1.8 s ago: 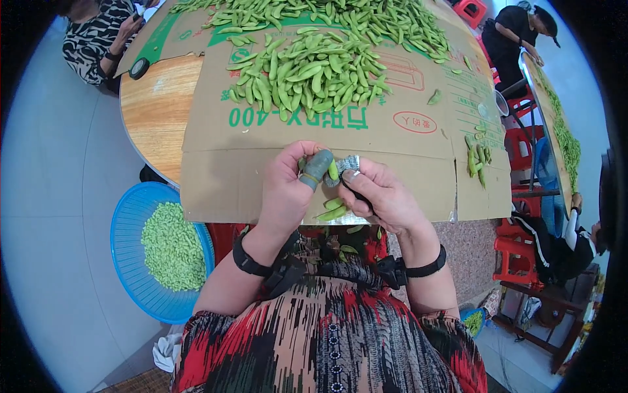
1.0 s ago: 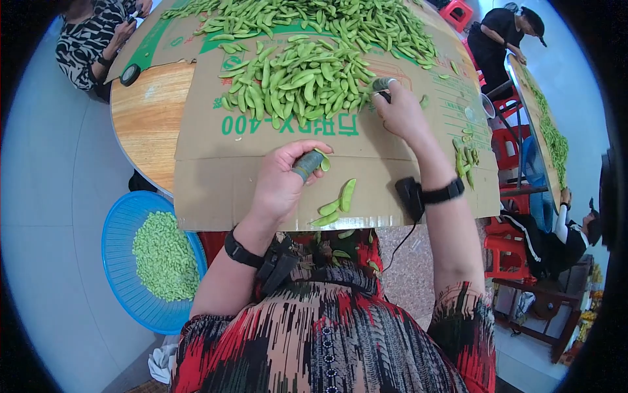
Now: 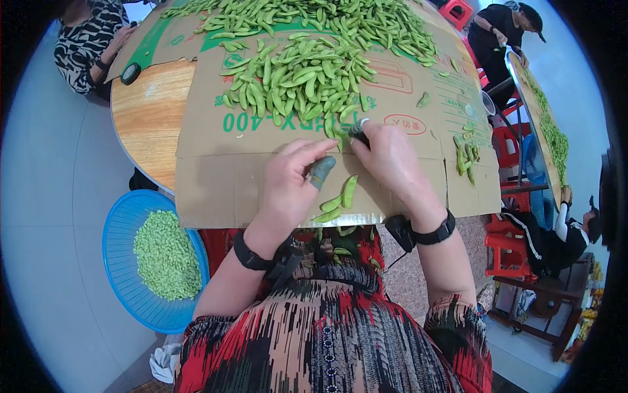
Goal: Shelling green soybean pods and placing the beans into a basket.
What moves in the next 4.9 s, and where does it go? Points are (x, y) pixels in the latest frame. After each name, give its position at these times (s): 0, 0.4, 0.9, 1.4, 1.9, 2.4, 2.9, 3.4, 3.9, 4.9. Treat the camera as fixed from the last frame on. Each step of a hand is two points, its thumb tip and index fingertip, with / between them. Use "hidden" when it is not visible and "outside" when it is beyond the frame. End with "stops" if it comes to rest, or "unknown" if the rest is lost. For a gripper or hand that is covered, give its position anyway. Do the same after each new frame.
small black-handled shelling blade: (359, 134) (357, 159) (345, 173) (362, 147) (347, 134) (355, 146) (341, 171) (337, 177) (344, 159) (365, 150)
handful of shelled beans: hidden (309, 159) (301, 160) (293, 161) (301, 166) (300, 165) (299, 165) (301, 168) (304, 171) hidden
green soybean pod: (342, 131) (327, 157) (329, 168) (347, 138) hidden hidden hidden hidden hidden hidden
green soybean pod: hidden hidden hidden hidden (332, 139) (322, 149) (321, 159) (321, 174) (323, 158) (346, 190)
left hand: (322, 166)/(332, 144) (328, 163)/(328, 157) (323, 162)/(322, 160) (312, 164)/(311, 152) (321, 171)/(325, 151) (322, 159)/(324, 146) (320, 162)/(319, 156) (308, 162)/(316, 154) (320, 171)/(323, 160) (324, 177)/(329, 157)
right hand: (355, 144)/(363, 136) (355, 155)/(346, 167) (343, 169)/(333, 180) (351, 156)/(345, 159) (342, 149)/(352, 146) (346, 153)/(336, 157) (340, 166)/(336, 181) (337, 173)/(327, 176) (339, 166)/(331, 173) (356, 158)/(344, 161)

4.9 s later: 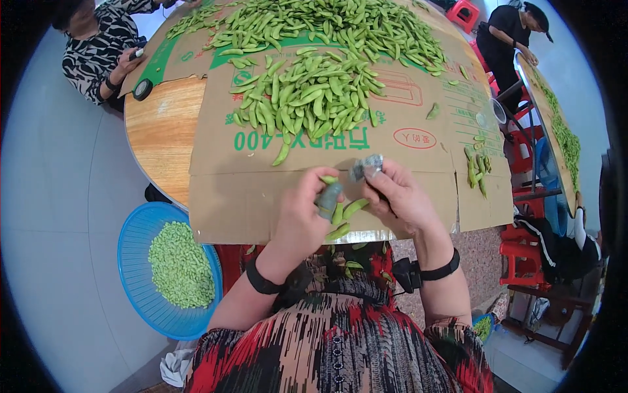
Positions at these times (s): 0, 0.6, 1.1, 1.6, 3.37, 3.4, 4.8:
small black-handled shelling blade: (373, 168) (353, 184) (356, 182) (360, 179) (357, 188) (356, 188) (364, 162)
handful of shelled beans: hidden hidden (312, 188) hidden hidden hidden (320, 201)
green soybean pod: (282, 154) (282, 154) (282, 154) (282, 154) (336, 179) (337, 179) (350, 186)
left hand: (334, 195)/(338, 175) (332, 186)/(340, 175) (327, 184)/(333, 179) (327, 185)/(340, 167) (330, 182)/(330, 164) (330, 181)/(331, 165) (349, 198)/(353, 168)
right hand: (364, 176)/(353, 179) (350, 188)/(336, 191) (346, 195)/(345, 190) (349, 187)/(349, 189) (360, 180)/(352, 194) (358, 181)/(351, 195) (354, 168)/(349, 162)

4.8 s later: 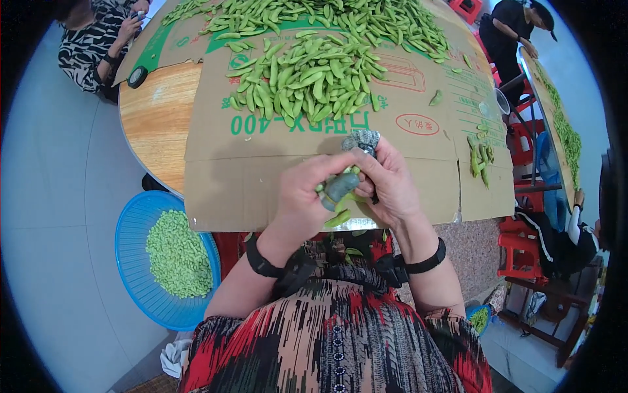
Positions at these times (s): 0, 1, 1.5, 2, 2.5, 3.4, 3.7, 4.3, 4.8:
small black-handled shelling blade: (367, 147) (369, 158) (363, 149) (366, 113) (378, 159) (360, 170) (358, 179) (360, 167) (355, 124)
handful of shelled beans: (321, 187) hidden hidden (326, 171) (319, 161) (308, 164) (304, 165) (319, 166) (316, 169)
green soybean pod: hidden hidden hidden (347, 122) (350, 169) (344, 173) (336, 164) (337, 160) (336, 170)
left hand: (351, 184)/(355, 153) (348, 197)/(362, 171) (337, 173)/(340, 159) (336, 176)/(337, 163) (335, 170)/(337, 158) (333, 177)/(338, 153) (325, 169)/(321, 157) (339, 173)/(339, 160) (327, 180)/(342, 164)
right hand: (357, 153)/(352, 148) (357, 164)/(357, 156) (348, 152)/(344, 149) (361, 127)/(371, 120) (354, 174)/(354, 166) (358, 172)/(356, 183) (360, 175)/(353, 193) (355, 174)/(345, 179) (354, 134)/(355, 134)

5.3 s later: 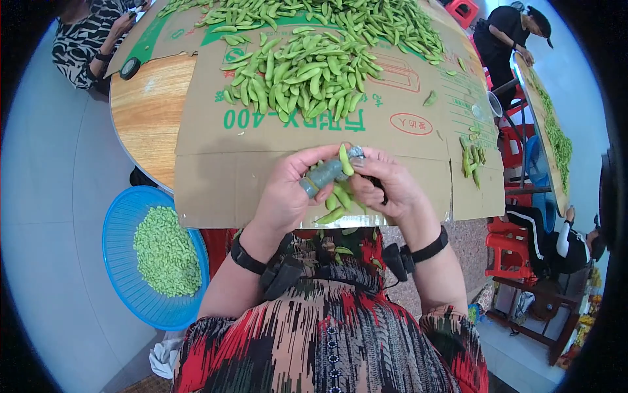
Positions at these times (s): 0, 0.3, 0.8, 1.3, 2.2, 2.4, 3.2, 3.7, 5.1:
small black-handled shelling blade: (356, 157) (350, 170) (348, 163) (353, 155) (368, 130) (368, 162) (356, 159) (348, 169) (357, 156)
handful of shelled beans: (305, 162) (301, 160) (307, 160) (311, 165) (309, 164) (318, 168) (309, 168) (304, 167) (317, 183)
green soybean pod: (345, 160) (329, 160) (330, 155) (332, 156) hidden hidden hidden hidden hidden
green soybean pod: hidden hidden hidden hidden (341, 148) (347, 146) (334, 160) (330, 170) (350, 179)
left hand: (328, 171)/(337, 143) (321, 170)/(321, 154) (322, 164)/(323, 151) (331, 166)/(327, 158) (329, 171)/(327, 159) (333, 177)/(339, 165) (326, 161)/(332, 144) (325, 167)/(326, 157) (337, 180)/(343, 162)
right hand: (353, 158)/(350, 166) (350, 167)/(344, 182) (344, 168)/(334, 176) (348, 167)/(348, 165) (357, 145)/(356, 142) (357, 165)/(353, 162) (343, 166)/(347, 176) (344, 178)/(345, 194) (360, 155)/(359, 159)

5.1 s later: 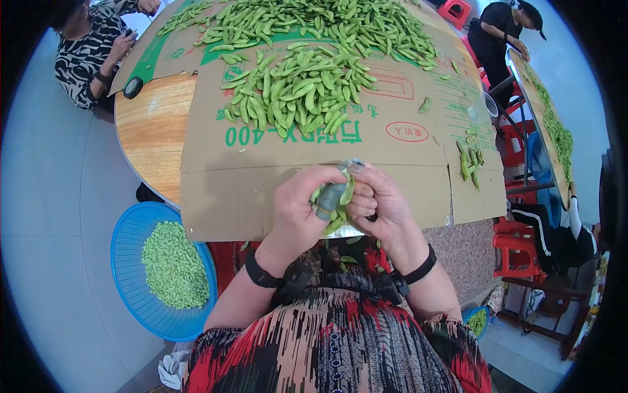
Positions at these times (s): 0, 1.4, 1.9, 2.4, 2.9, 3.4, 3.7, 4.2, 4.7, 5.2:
small black-handled shelling blade: (353, 167) (355, 123) (368, 142) (367, 207) (367, 165) (354, 186) (352, 184) (362, 164) (355, 160) (386, 148)
handful of shelled beans: (316, 196) hidden (321, 199) (297, 183) (332, 186) (307, 170) (312, 172) (319, 175) (321, 179) (322, 182)
green soybean pod: hidden hidden (335, 143) (335, 143) (337, 159) (334, 178) (338, 188) (333, 164) (331, 165) (361, 141)
left hand: (335, 191)/(340, 174) (320, 188)/(326, 175) (340, 205)/(344, 199) (319, 184)/(323, 178) (338, 185)/(349, 159) (329, 170)/(328, 158) (331, 173)/(337, 164) (339, 174)/(341, 164) (322, 163)/(325, 142) (319, 162)/(324, 147)
right hand: (356, 167)/(355, 170) (335, 129)/(350, 138) (360, 149)/(371, 142) (360, 213)/(358, 203) (354, 171)/(356, 168) (355, 182)/(344, 195) (348, 187)/(338, 191) (353, 175)/(353, 173) (343, 163)/(345, 165) (376, 147)/(380, 151)

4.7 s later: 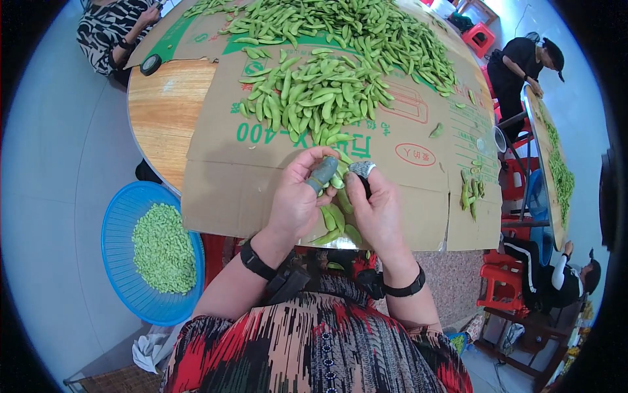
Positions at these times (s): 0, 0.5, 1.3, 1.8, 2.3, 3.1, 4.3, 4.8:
small black-handled shelling blade: (362, 175) (394, 168) (384, 199) (366, 190) (373, 187) (377, 165) (351, 203) (348, 173)
handful of shelled beans: (326, 188) (326, 192) hidden hidden (320, 189) hidden (247, 204) hidden
green soybean pod: (339, 176) (371, 158) (359, 203) (344, 184) (352, 179) hidden hidden hidden
green soybean pod: (342, 154) (342, 154) (342, 154) (342, 154) (342, 154) (342, 154) (342, 154) (326, 171)
left hand: (330, 173)/(336, 153) (327, 172)/(334, 158) (340, 182)/(351, 177) (331, 175)/(342, 172) (333, 183)/(338, 173) (337, 179)/(342, 175) (239, 177)/(249, 163) (151, 234)/(139, 217)
right hand: (351, 176)/(352, 178) (385, 166)/(388, 170) (373, 204)/(376, 202) (347, 197)/(349, 192) (358, 193)/(356, 194) (361, 172)/(355, 179) (341, 229)/(343, 218) (341, 179)/(347, 178)

